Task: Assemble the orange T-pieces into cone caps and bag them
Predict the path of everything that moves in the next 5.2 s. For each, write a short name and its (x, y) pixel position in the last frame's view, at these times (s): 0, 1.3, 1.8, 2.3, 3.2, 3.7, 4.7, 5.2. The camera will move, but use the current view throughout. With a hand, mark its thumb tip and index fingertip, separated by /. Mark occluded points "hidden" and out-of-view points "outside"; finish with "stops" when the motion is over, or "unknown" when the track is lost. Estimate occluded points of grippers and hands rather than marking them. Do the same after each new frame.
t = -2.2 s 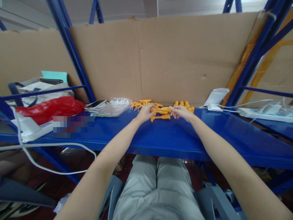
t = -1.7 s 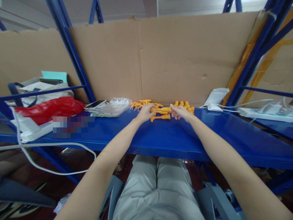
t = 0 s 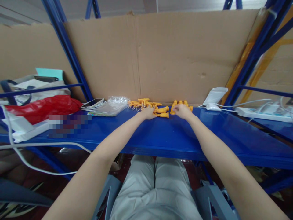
left hand: (156, 116)/(155, 110) (159, 111)/(160, 107) (158, 110)/(159, 106) (157, 107)/(156, 105) (144, 106)/(146, 103) (146, 109)/(144, 112) (145, 110)/(145, 108) (149, 109)/(151, 106)

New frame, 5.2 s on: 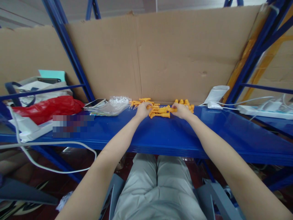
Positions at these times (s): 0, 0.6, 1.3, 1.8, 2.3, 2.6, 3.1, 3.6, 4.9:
orange cone cap: (173, 110) (172, 109) (166, 108) stops
right hand: (173, 111)/(171, 108) (172, 111)/(169, 108) (167, 110)/(165, 105) (167, 109)/(166, 105) (166, 104)/(167, 109) (166, 107)/(167, 107) (167, 104)/(167, 110) (168, 102)/(170, 113) (172, 107)/(171, 113)

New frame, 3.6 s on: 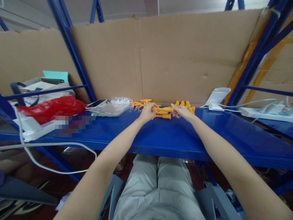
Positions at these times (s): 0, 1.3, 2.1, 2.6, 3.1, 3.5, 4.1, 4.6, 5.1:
orange T-piece with cone cap: (161, 116) (161, 116) (161, 116) (161, 116) (164, 116) (165, 115) (168, 114) stops
clear plastic bag with printed header: (116, 107) (116, 107) (116, 107) (116, 107) (116, 107) (116, 107) (116, 107) (115, 106) (125, 107)
left hand: (156, 111)/(157, 108) (154, 111)/(155, 108) (156, 113)/(157, 111) (156, 114)/(157, 109) (161, 114)/(164, 112) (166, 115)/(166, 112) (168, 115)/(167, 109) (132, 105)/(128, 100) unknown
right hand: (169, 103)/(171, 114) (173, 108)/(172, 114) (171, 118)/(172, 121) unknown

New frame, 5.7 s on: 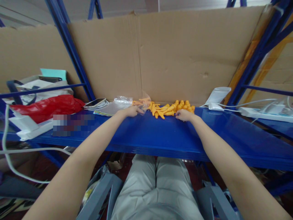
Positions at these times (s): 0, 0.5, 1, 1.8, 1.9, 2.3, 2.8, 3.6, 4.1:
orange cone cap: (171, 108) (171, 108) (171, 108) (172, 109) (173, 109) (174, 109) (173, 110) (169, 106) (164, 109)
clear plastic bag with printed header: (136, 106) (143, 110) (140, 109) (139, 109) (139, 109) (139, 110) (136, 110) (139, 110) (140, 111)
left hand: (139, 114)/(144, 114) (140, 116)/(140, 117) (150, 107)/(146, 106) (155, 112)/(146, 108) (156, 113)/(146, 109) (157, 112)/(147, 104) (154, 112)/(150, 108) (152, 111)/(151, 112) (155, 108)/(153, 111)
right hand: (177, 117)/(174, 117) (176, 116)/(175, 117) (174, 111)/(168, 105) (175, 112)/(170, 105) (175, 112)/(171, 104) (175, 111)/(171, 105) (175, 111)/(171, 107) (170, 108)/(168, 104) (164, 110)/(163, 107)

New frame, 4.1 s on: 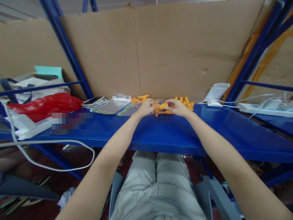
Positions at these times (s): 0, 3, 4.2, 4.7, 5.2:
orange cone cap: (163, 106) (134, 115) (136, 116) stops
clear plastic bag with printed header: (139, 108) (134, 112) (137, 114) stops
right hand: (163, 107)/(162, 104) (134, 117)/(134, 115) (138, 115)/(135, 115) (138, 117)/(134, 116) (156, 108)/(155, 111)

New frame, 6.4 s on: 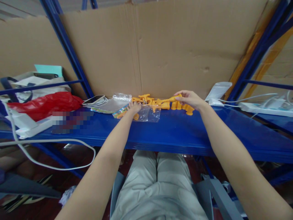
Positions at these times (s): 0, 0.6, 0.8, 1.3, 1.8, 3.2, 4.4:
orange T-piece with cone cap: (170, 100) (158, 112) (153, 111) (148, 113) (147, 115) (140, 116) (139, 111)
right hand: (173, 98)/(172, 97) (161, 109)/(161, 106) (157, 110)/(158, 108) (156, 115)/(156, 110) (153, 120)/(153, 115) (145, 116)/(141, 113) (144, 115)/(142, 110)

